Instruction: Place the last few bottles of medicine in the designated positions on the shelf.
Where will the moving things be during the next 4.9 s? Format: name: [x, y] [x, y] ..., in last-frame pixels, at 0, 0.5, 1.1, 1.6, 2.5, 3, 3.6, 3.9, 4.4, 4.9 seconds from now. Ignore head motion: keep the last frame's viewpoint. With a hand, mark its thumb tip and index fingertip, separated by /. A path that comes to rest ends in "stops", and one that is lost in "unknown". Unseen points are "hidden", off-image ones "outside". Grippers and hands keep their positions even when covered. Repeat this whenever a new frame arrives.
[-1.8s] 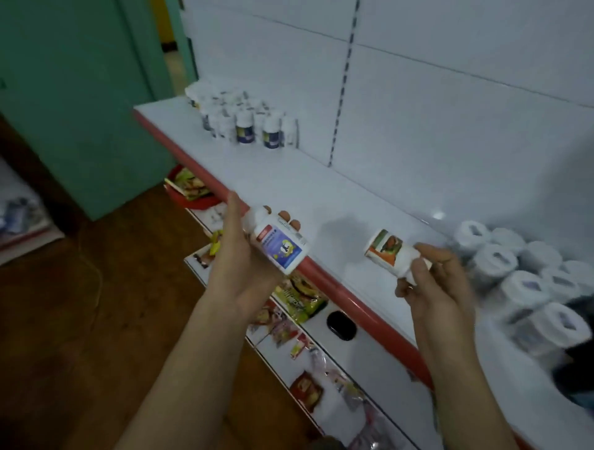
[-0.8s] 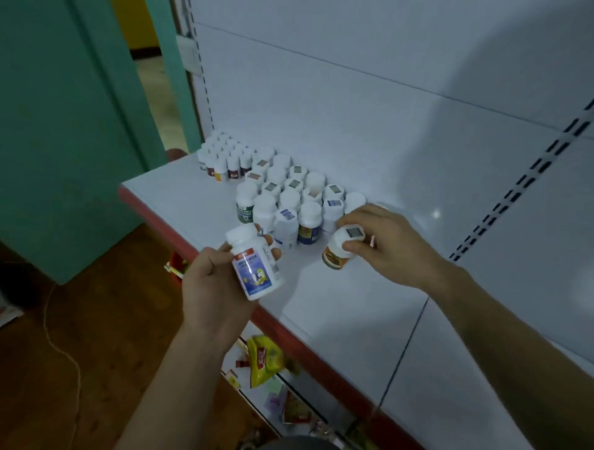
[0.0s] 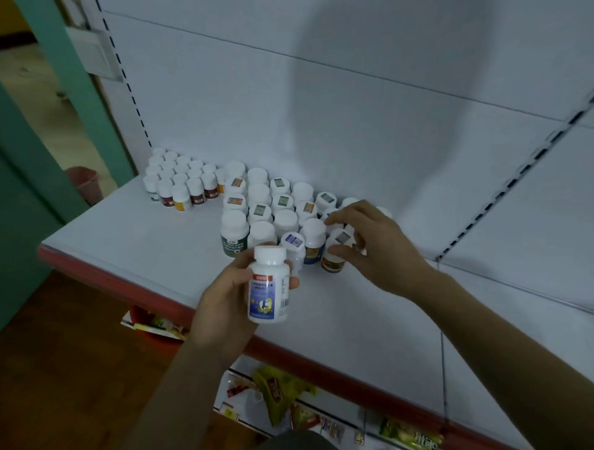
white bottle with blue and yellow label: [268, 284] [331, 271] [315, 267] stops
left hand: [254, 273]/[273, 248] [258, 257]/[264, 249] [282, 272]/[223, 221] [271, 265]/[228, 223] [367, 355]/[349, 324] outside outside outside outside outside
right hand: [331, 248]/[328, 219] [331, 264]/[322, 243] [315, 265]/[308, 238] [304, 277]/[349, 236] [556, 407]/[567, 374] outside outside outside outside outside

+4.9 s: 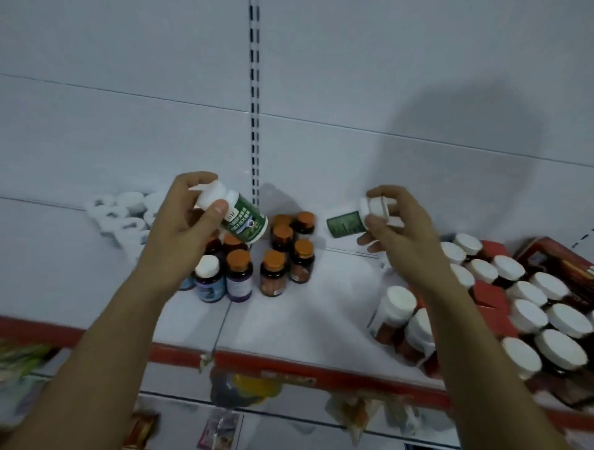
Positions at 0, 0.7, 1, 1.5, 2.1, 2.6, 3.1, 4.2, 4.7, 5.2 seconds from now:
white bottle with green label: [234, 212] outside outside outside outside outside outside outside stops
white bottle with green label: [357, 218] outside outside outside outside outside outside outside outside outside
left hand: [221, 202]/[215, 178] outside outside outside outside outside outside outside outside outside
right hand: [370, 217]/[368, 199] outside outside outside outside outside outside outside outside outside

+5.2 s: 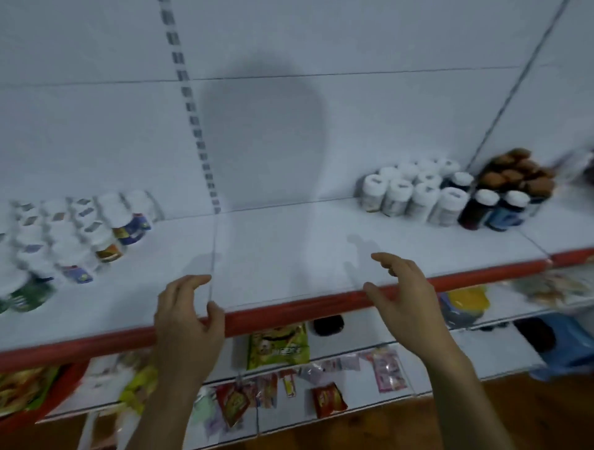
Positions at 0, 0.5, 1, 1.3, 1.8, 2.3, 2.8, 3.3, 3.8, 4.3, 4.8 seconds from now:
white bottle with blue stripe: hidden outside outside outside outside outside [507, 200] [437, 209] [239, 255] [142, 253] [110, 252]
white jar with grey label: [449, 207] [449, 207] [449, 207] [449, 207] [449, 207] [449, 207] [449, 207] [463, 192] [296, 210] [234, 223] [214, 222]
left hand: [211, 307]/[211, 282] [536, 208]/[543, 188] outside [579, 166]/[580, 156] [581, 167]/[589, 163] [557, 147]/[550, 134] [461, 185]/[452, 186] [397, 201]/[402, 203] [234, 269]/[216, 247] [147, 261]/[135, 247] [140, 272]/[94, 254]
right hand: [365, 285]/[370, 256] outside outside outside outside outside [482, 198]/[471, 183] [475, 185]/[466, 167] [300, 204]/[294, 185] [227, 229]/[227, 214] [120, 230]/[107, 228]

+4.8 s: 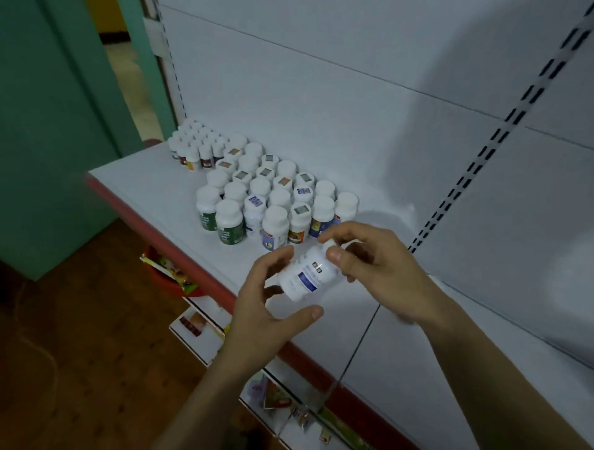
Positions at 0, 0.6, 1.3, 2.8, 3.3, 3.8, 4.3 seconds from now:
white bottle with blue stripe: [310, 272] [250, 227] [248, 232] stops
white jar with grey label: [410, 293] [389, 281] [389, 281] [414, 296] [509, 320] [427, 278] [314, 252]
white jar with grey and yellow label: outside outside outside outside outside [499, 316] [376, 228]
left hand: [317, 304]/[293, 254] [215, 211]/[221, 199] [219, 217]/[226, 205] [416, 327]/[429, 269] [512, 315]/[515, 323] [421, 261]/[448, 288] [310, 244]/[328, 253]
right hand: [329, 251]/[320, 243] [245, 221]/[242, 199] [249, 234]/[243, 209] [423, 295]/[440, 285] outside [515, 339]/[526, 303] [376, 234]/[382, 204]

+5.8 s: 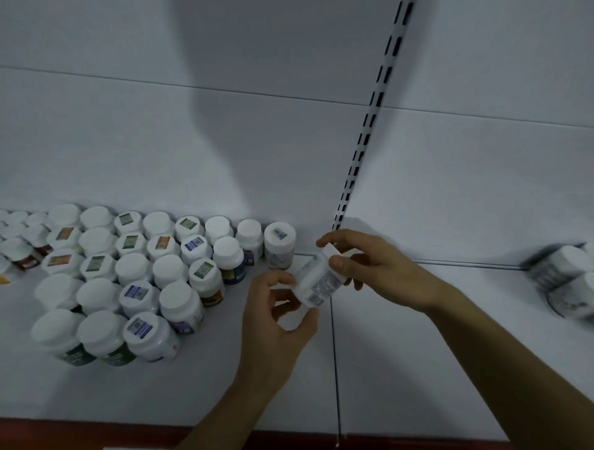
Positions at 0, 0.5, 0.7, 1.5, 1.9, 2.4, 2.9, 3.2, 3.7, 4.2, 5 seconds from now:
white jar with grey label: [320, 276] [312, 266] [308, 264] [312, 248] stops
white jar with grey label: [591, 297] [591, 297] [591, 297] [591, 297] [591, 297] [591, 297] outside outside [506, 287] [337, 287] [345, 255]
white jar with plain lid: [587, 269] [587, 269] [587, 269] [587, 269] [587, 269] [587, 269] outside [585, 278] [388, 318] [237, 354] [233, 352]
left hand: [318, 310]/[293, 279] [309, 296]/[291, 270] [308, 298]/[283, 267] [299, 313]/[291, 279] [299, 314]/[291, 279] [402, 313]/[406, 287] [570, 269]/outside [568, 279]/[568, 260] [346, 294]/[373, 274] [212, 325]/[248, 306] [223, 325]/[246, 312]
right hand: [332, 257]/[319, 245] [325, 251]/[313, 231] [320, 246]/[310, 229] [311, 259]/[308, 224] [307, 257]/[314, 234] [530, 303]/[545, 287] outside outside [538, 286]/[508, 265] [360, 283]/[354, 259] [350, 259]/[352, 238]

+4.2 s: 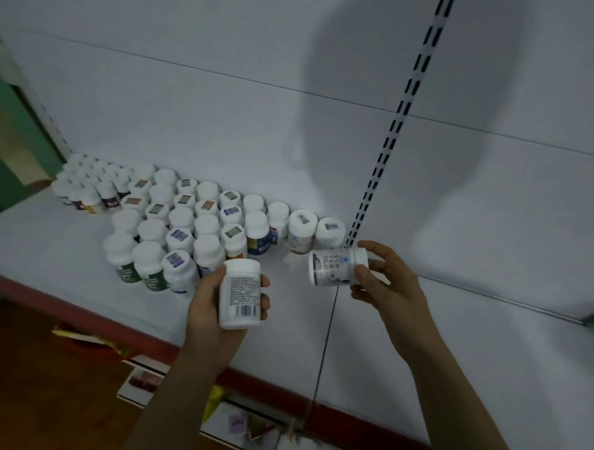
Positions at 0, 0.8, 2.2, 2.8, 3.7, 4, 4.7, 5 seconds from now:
white jar with grey label: [338, 266] [356, 249] [359, 240] stops
white jar with plain lid: [240, 293] [238, 297] [290, 283] [292, 253] [291, 254] [296, 255] [310, 254] hidden
left hand: [228, 268]/[260, 265] [237, 275]/[258, 274] [270, 286]/[294, 286] [271, 309]/[273, 287] [274, 307]/[275, 292] [274, 307]/[274, 293] [382, 333]/[382, 317] [550, 361]/[553, 327]
right hand: [359, 267]/[359, 246] [361, 254]/[367, 236] [310, 272]/[305, 245] [302, 254]/[295, 227] [297, 257]/[280, 227] [302, 257]/[287, 229] [515, 326]/[524, 304] outside

